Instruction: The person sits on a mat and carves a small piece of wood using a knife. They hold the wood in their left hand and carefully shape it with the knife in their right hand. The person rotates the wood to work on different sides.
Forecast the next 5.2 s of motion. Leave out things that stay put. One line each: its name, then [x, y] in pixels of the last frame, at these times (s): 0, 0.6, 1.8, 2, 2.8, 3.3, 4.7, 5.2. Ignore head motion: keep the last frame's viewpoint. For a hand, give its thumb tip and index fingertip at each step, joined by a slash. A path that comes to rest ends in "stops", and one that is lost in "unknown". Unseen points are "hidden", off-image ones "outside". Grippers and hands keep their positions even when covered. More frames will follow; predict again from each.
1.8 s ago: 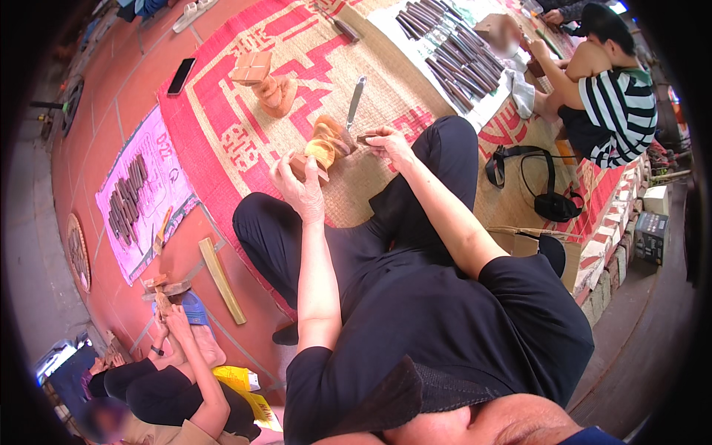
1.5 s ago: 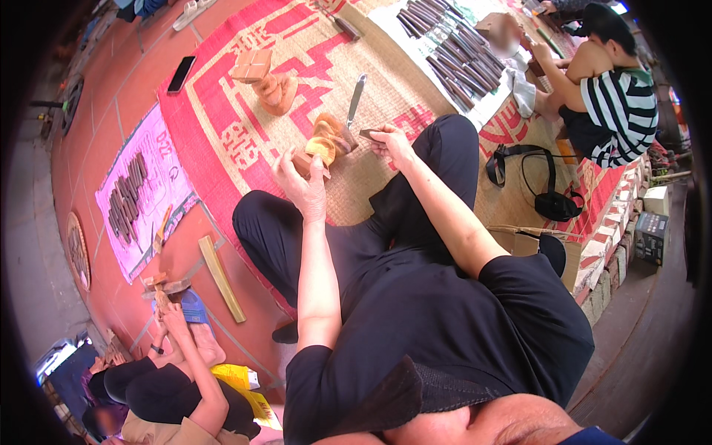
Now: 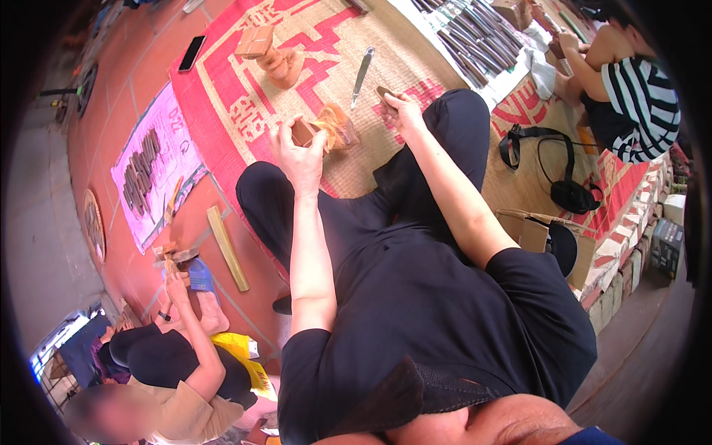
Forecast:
carved wooden figurine with dark base: [324, 129] [321, 132] [320, 134] [320, 133] [319, 137] [322, 137] [341, 141] [340, 138]
small flat dark scraper blade: [386, 95] [377, 99] [331, 112] [330, 111] [327, 115] [326, 116] [341, 116] [345, 105]
left hand: [321, 133]/[299, 120] [313, 130]/[291, 125] [310, 130]/[291, 125] [315, 129]/[297, 123] [316, 136]/[298, 129] [322, 136]/[302, 129] [348, 150]/[334, 135] [351, 156]/[340, 141]
right hand: [386, 94]/[386, 95] [376, 100]/[374, 98] [327, 114]/[334, 111] [324, 114]/[332, 110] [322, 116]/[332, 112] [320, 115]/[332, 113] [333, 119]/[339, 114] [340, 108]/[350, 107]

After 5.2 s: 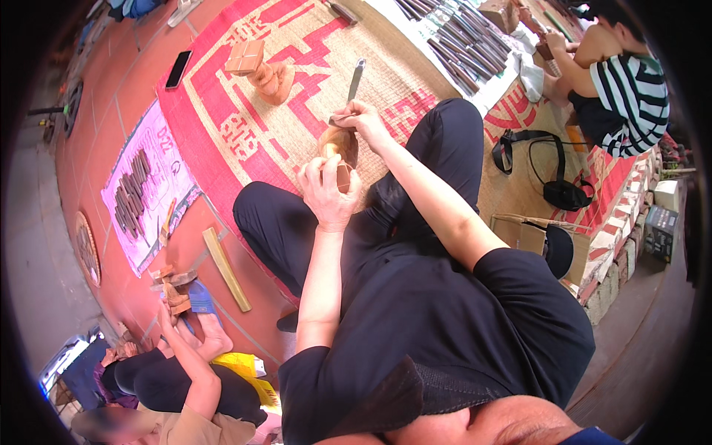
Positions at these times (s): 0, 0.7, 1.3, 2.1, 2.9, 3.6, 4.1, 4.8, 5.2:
carved wooden figurine with dark base: [339, 154] [341, 159] [343, 151] [338, 155] [328, 156] [318, 149] [320, 146] [313, 153] [320, 148]
small flat dark scraper blade: [340, 118] [337, 129] [342, 115] [341, 124] [333, 128] [329, 123] [336, 118] [320, 127] [336, 117]
left hand: [351, 171]/[339, 157] [354, 172]/[344, 157] [353, 172]/[344, 158] [346, 166]/[333, 152] [332, 165]/[315, 155] [313, 146]/[295, 141] [309, 147]/[291, 142] [304, 152]/[285, 147] [305, 147]/[288, 142]
right hand: [336, 122]/[345, 120] [330, 133]/[336, 126] [336, 121]/[343, 118] [334, 129]/[340, 126] [330, 127]/[337, 125] [325, 124]/[333, 124] [326, 122]/[334, 122] [317, 122]/[323, 121] [328, 120]/[336, 120]

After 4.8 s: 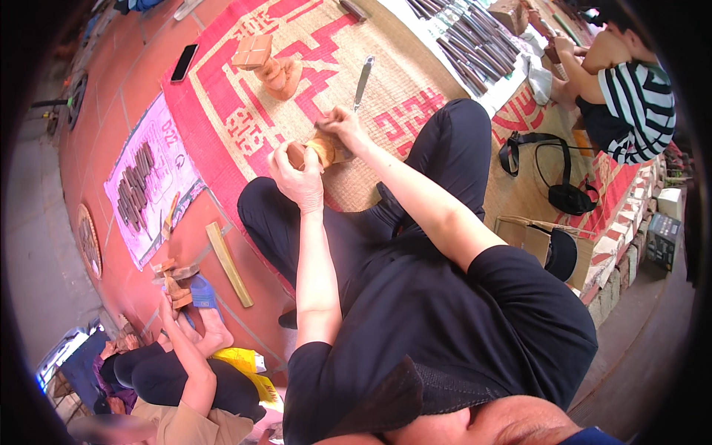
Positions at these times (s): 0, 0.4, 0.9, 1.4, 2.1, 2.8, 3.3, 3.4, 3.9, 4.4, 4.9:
small flat dark scraper blade: [326, 125] [342, 115] [337, 123] [331, 126] [346, 119] [340, 115] [332, 112] [329, 117] [338, 115] [343, 111] [333, 119]
right hand: [323, 119]/[329, 119] [334, 118]/[342, 118] [330, 128]/[337, 125] [332, 130]/[340, 126] [339, 123]/[346, 121] [333, 118]/[341, 117] [327, 118]/[336, 116] [326, 120]/[335, 117] [332, 119]/[338, 115] [338, 117]/[345, 113] [332, 121]/[340, 116]

